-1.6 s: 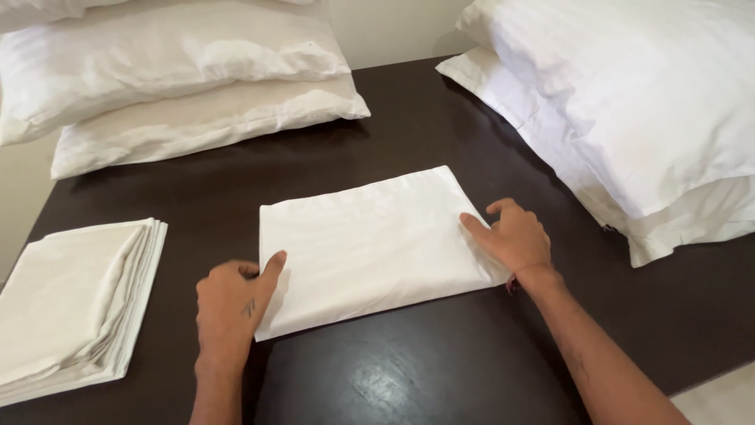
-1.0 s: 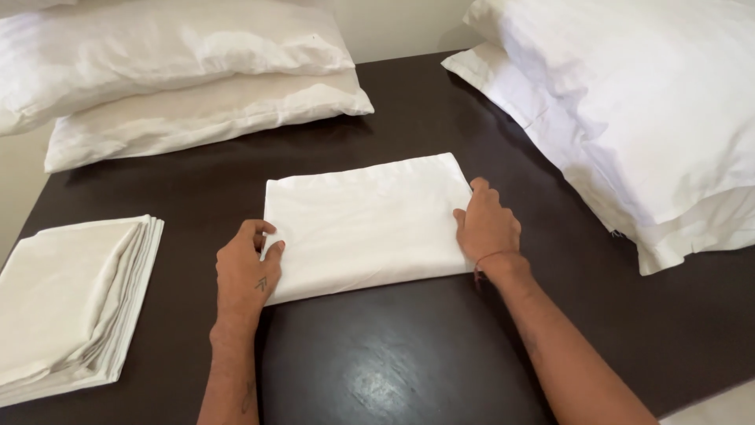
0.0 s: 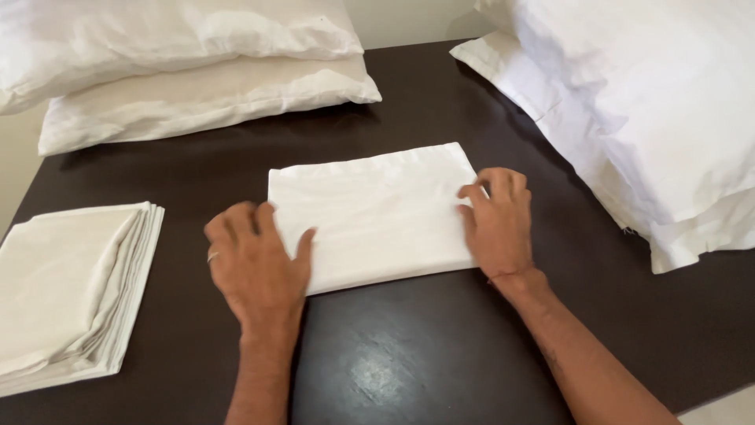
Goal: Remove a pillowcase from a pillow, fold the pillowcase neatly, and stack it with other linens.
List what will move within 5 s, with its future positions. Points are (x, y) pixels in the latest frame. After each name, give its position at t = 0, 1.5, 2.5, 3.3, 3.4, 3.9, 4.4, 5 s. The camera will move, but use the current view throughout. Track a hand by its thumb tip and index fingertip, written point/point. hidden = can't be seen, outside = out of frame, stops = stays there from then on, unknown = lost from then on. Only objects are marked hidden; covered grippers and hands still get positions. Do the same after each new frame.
left hand: (310, 236)/(270, 217) (327, 191)/(289, 168) (269, 156)/(264, 163) (370, 189)/(328, 162) (354, 193)/(311, 166) (362, 208)/(336, 187) (362, 229)/(327, 196) (355, 226)/(312, 191)
right hand: (460, 208)/(466, 195) (421, 176)/(437, 147) (433, 173)/(447, 151) (388, 188)/(395, 161) (398, 190)/(408, 159) (383, 204)/(394, 183) (400, 215)/(421, 183) (411, 218)/(438, 180)

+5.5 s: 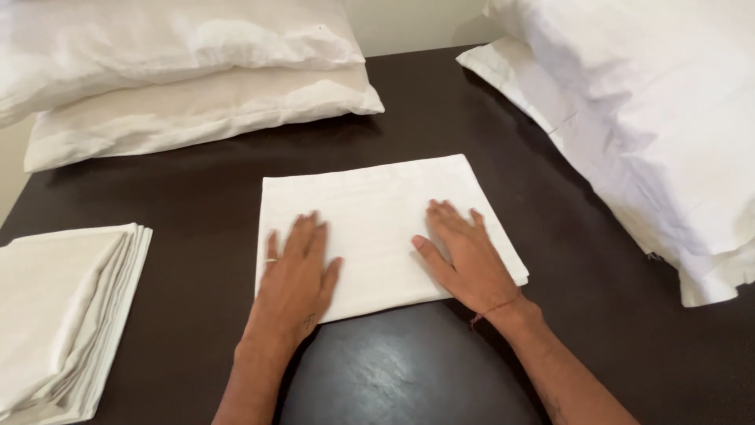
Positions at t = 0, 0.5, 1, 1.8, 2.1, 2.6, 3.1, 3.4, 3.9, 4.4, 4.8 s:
folded white pillowcase: (382, 240) (378, 242) (382, 239) (389, 246) (404, 235) (402, 234) (405, 233) (404, 230) (400, 232) (397, 230) (400, 238)
left hand: (330, 260)/(307, 226) (431, 335)/(386, 250) (360, 289)/(357, 242) (326, 196)/(297, 176) (342, 207)/(297, 161) (341, 209)/(297, 168) (337, 216)/(311, 166) (335, 215)/(331, 183) (336, 216)/(320, 172) (337, 216)/(306, 160) (332, 223)/(301, 162)
right hand: (420, 244)/(439, 206) (448, 224)/(475, 168) (441, 224)/(472, 190) (431, 175)/(434, 171) (443, 154)/(448, 152) (451, 184)/(453, 157) (454, 195)/(450, 159) (452, 190)/(450, 159) (450, 187)/(446, 156) (455, 194)/(455, 160) (454, 191)/(446, 161)

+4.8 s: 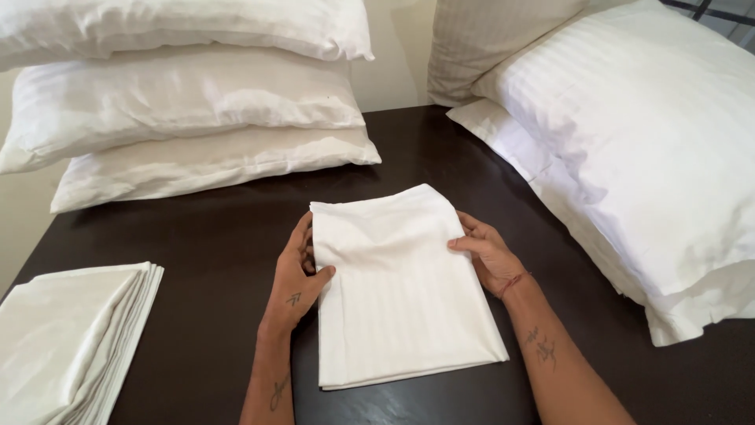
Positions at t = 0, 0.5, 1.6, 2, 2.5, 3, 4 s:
folded white pillowcase: (399, 287) (399, 291) (402, 305) (402, 308) (399, 308) (394, 300) (386, 299)
left hand: (335, 272)/(310, 215) (353, 267)/(324, 226) (319, 270)/(322, 227) (326, 257)/(319, 248) (318, 263)/(306, 263) (312, 263)/(306, 273) (312, 266)/(298, 264)
right hand: (448, 244)/(440, 216) (439, 241)/(451, 210) (440, 251)/(431, 227) (455, 261)/(458, 242) (451, 257)/(443, 246) (463, 230)/(461, 254) (429, 257)/(452, 251)

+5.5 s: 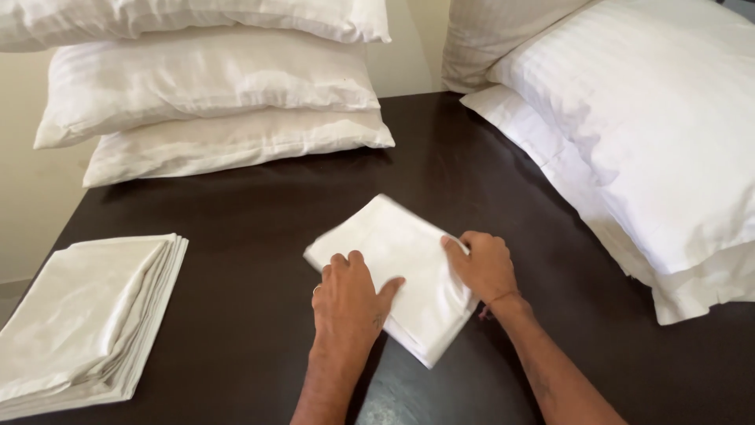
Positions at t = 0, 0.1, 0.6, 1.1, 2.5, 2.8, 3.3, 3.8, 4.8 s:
folded white pillowcase: (395, 274) (406, 246) (393, 262) (421, 258) (420, 249) (420, 251) (415, 259) (425, 265) (364, 280)
left hand: (398, 283)/(356, 270) (409, 285)/(359, 252) (365, 272)/(316, 255) (347, 263)/(335, 257) (356, 294)/(336, 309) (358, 253)/(352, 232) (384, 260)/(353, 232) (361, 259)/(348, 240) (304, 246)/(306, 253)
right hand: (441, 247)/(455, 260) (454, 236)/(467, 256) (405, 278)/(410, 262) (379, 273)/(401, 250) (349, 242)/(355, 231) (370, 262)/(358, 236) (422, 232)/(428, 207) (445, 237)/(470, 216) (412, 233)/(415, 225)

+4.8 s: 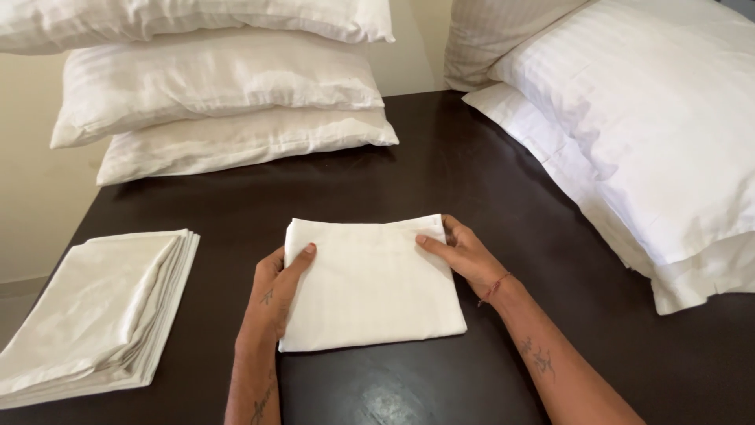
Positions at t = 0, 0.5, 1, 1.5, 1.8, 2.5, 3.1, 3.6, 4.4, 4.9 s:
folded white pillowcase: (372, 283) (270, 253) (105, 282) (56, 293) (19, 279) (59, 288) (40, 293) (59, 288) (108, 252) (108, 252)
left hand: (314, 249)/(315, 257) (212, 262)/(220, 247) (62, 291)/(71, 286) outside outside outside outside (74, 347)/(8, 337) (374, 165)/(356, 145) (607, 109)/(562, 120)
right hand: (419, 237)/(422, 229) (382, 224)/(360, 227) (199, 219)/(224, 196) (134, 264)/(167, 231) (115, 247)/(143, 203) (138, 267)/(151, 244) (113, 293)/(129, 238) (101, 311)/(126, 251) (416, 161)/(420, 140) (641, 116)/(691, 70)

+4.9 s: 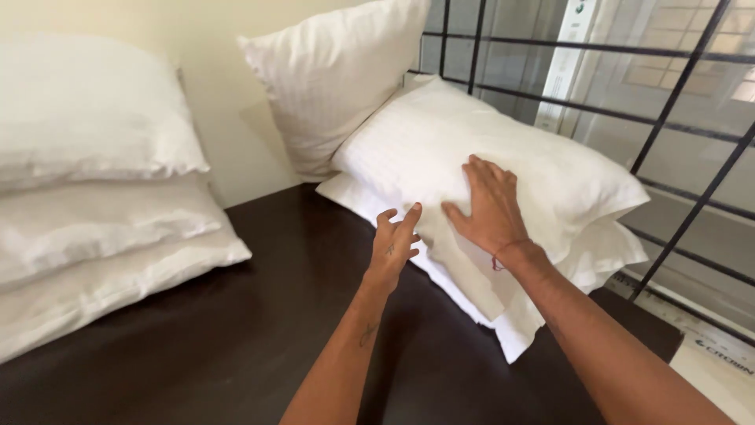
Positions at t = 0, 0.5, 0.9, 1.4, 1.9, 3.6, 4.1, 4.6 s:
white striped pillow: (336, 83) (336, 83) (345, 88) (352, 98) (354, 172) (527, 367) hidden hidden
left hand: (418, 207)/(394, 215) (343, 138)/(266, 115) (331, 108)/(246, 58) (318, 153)/(306, 138) (346, 270)/(335, 240) (338, 401)/(347, 361) unknown
right hand: (446, 207)/(467, 165) (434, 199)/(458, 154) (434, 202)/(453, 156) (439, 202)/(454, 158) (428, 157)/(434, 156) unknown

